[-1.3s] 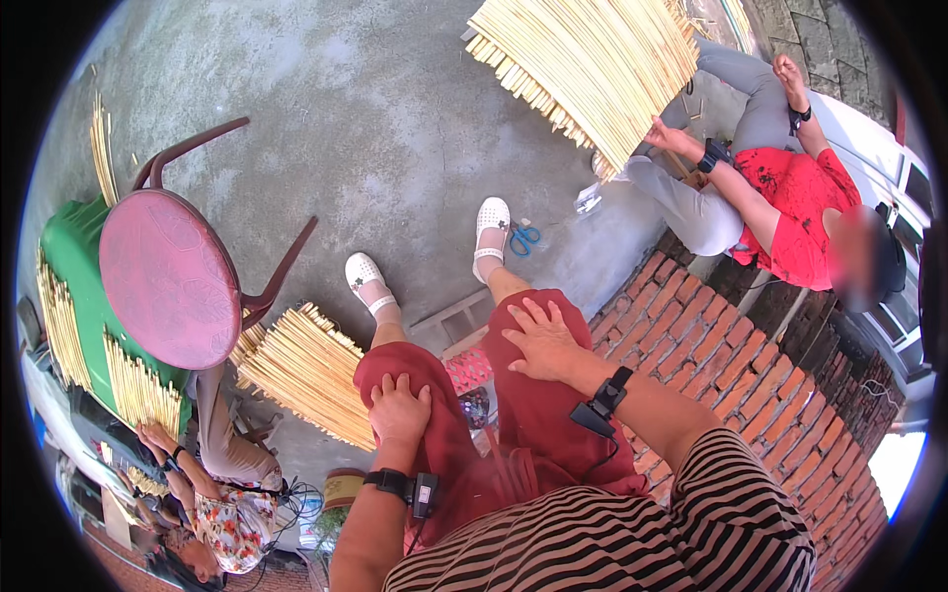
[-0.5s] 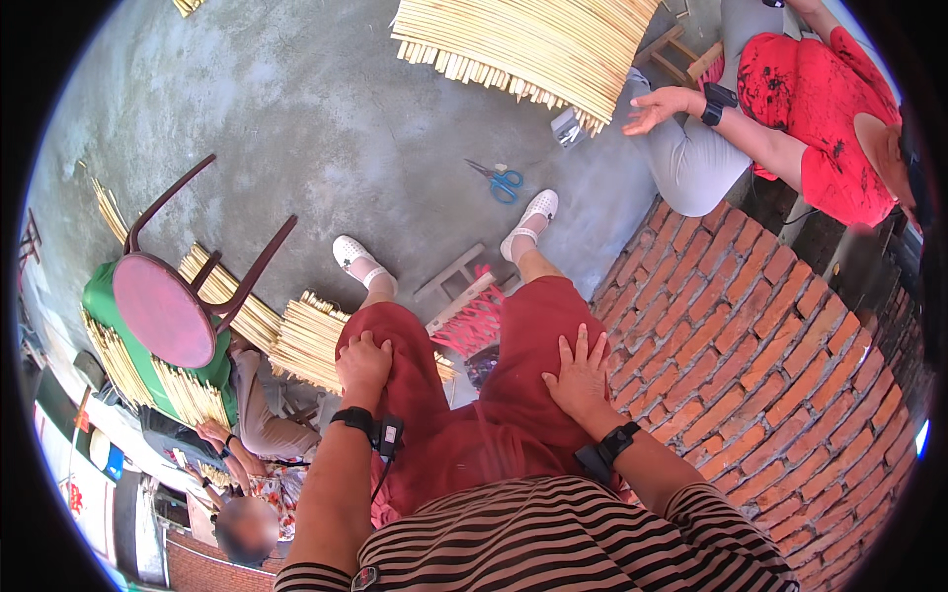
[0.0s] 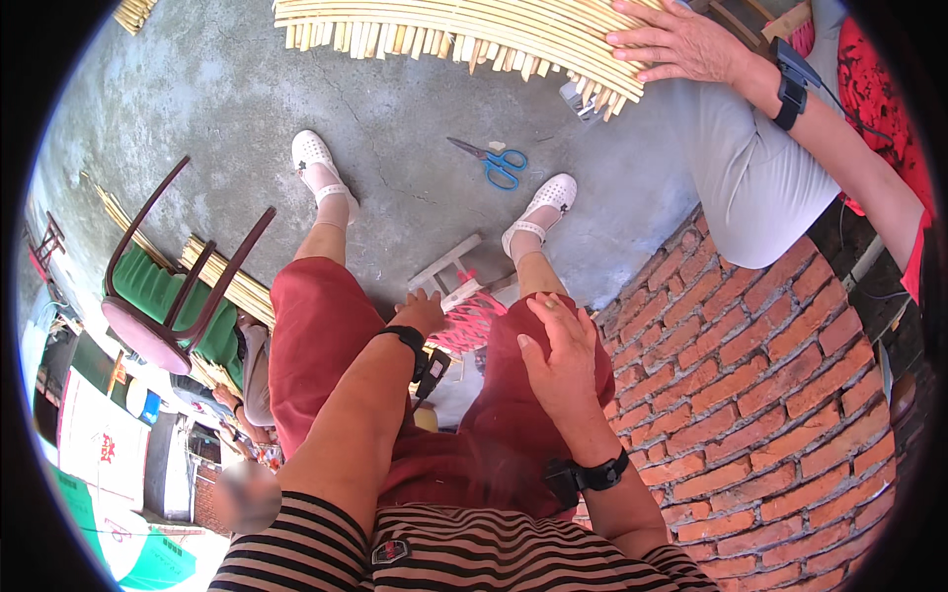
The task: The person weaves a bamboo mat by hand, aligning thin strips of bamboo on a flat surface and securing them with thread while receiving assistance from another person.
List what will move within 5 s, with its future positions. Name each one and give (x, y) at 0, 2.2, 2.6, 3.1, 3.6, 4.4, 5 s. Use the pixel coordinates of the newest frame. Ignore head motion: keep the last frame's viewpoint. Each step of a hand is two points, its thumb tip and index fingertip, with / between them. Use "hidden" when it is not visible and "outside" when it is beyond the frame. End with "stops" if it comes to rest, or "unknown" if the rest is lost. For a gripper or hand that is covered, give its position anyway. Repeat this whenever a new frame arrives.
wooden folding stool with pink straps: (465, 303) hidden (377, 226) hidden hidden hidden hidden
left hand: (452, 328)/(434, 297) (260, 101)/(281, 55) (97, 375)/(82, 314) (205, 40)/(229, 25) unknown
right hand: (523, 341)/(533, 304) (426, 160)/(438, 138) (371, 234)/(377, 229) (371, 96)/(383, 83) (308, 130)/(315, 118) (336, 167)/(355, 145) (365, 57)/(351, 75)

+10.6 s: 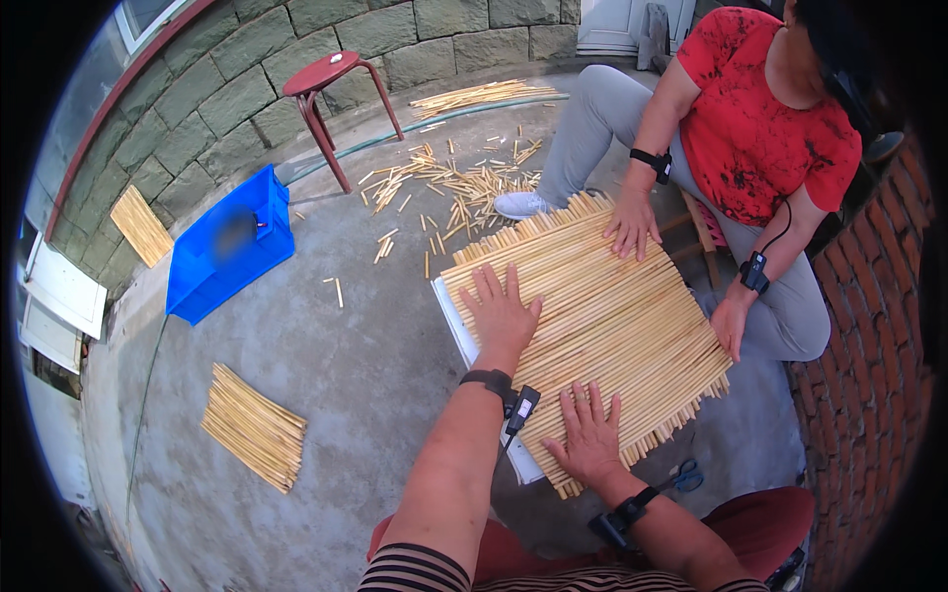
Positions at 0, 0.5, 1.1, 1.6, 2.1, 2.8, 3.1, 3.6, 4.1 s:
left hand: (539, 297)/(506, 266) (531, 286)/(497, 259) (525, 282)/(494, 249) (521, 282)/(492, 252) unknown

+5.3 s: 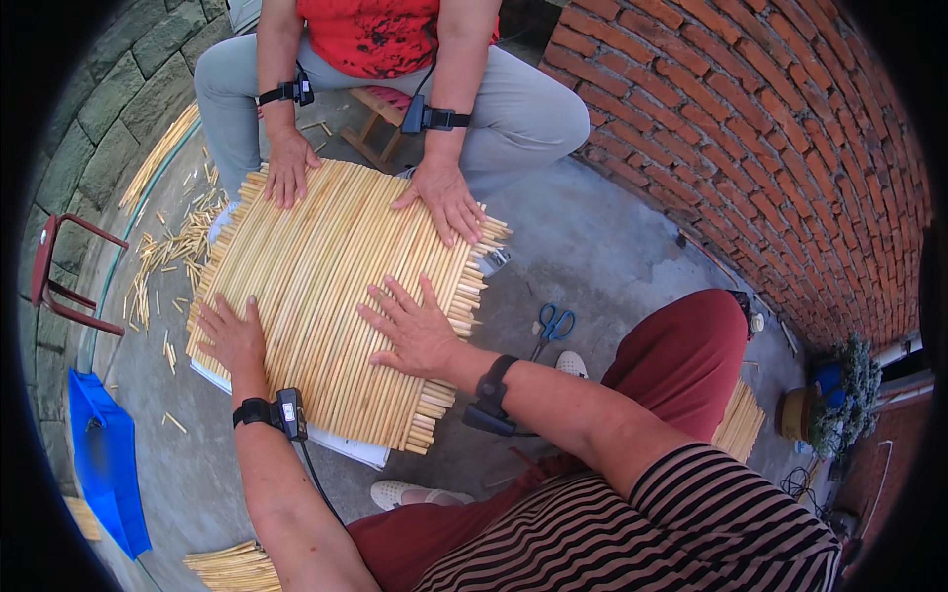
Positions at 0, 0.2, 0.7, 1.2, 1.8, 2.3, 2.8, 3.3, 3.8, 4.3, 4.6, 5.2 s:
right hand: (371, 361)/(363, 306) (373, 360)/(365, 304) (382, 356)/(377, 296) (388, 353)/(382, 295) (390, 352)/(383, 293) (385, 353)/(373, 299) (379, 354)/(369, 300) (371, 353)/(364, 299) (376, 355)/(369, 300) (382, 352)/(373, 297) (384, 354)/(376, 300) (381, 365)/(365, 311)

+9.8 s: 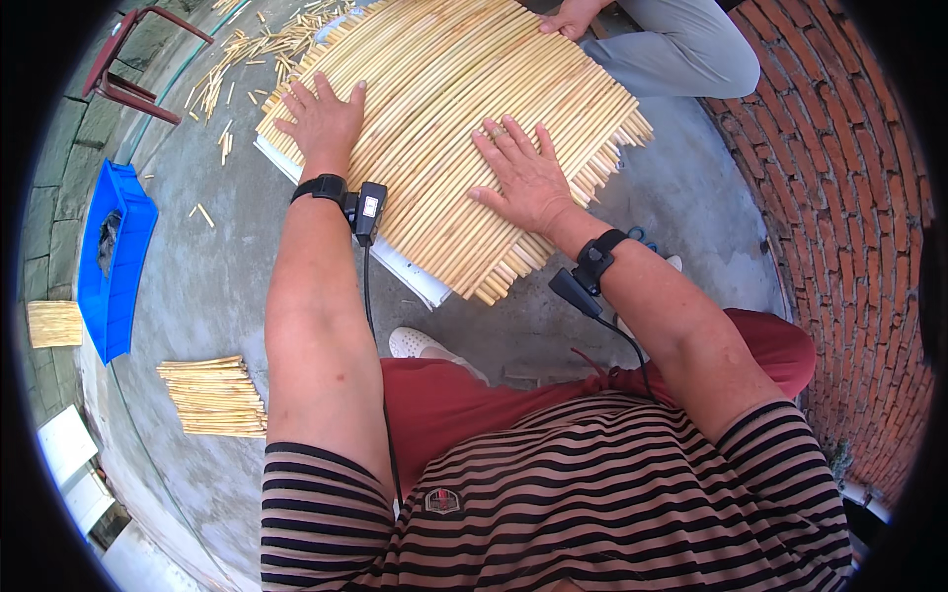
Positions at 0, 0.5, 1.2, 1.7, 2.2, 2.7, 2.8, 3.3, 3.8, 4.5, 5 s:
left hand: (359, 86)/(312, 75) (352, 92)/(309, 79) (335, 100)/(298, 86) (340, 103)/(300, 89) (358, 99)/(313, 86) unknown

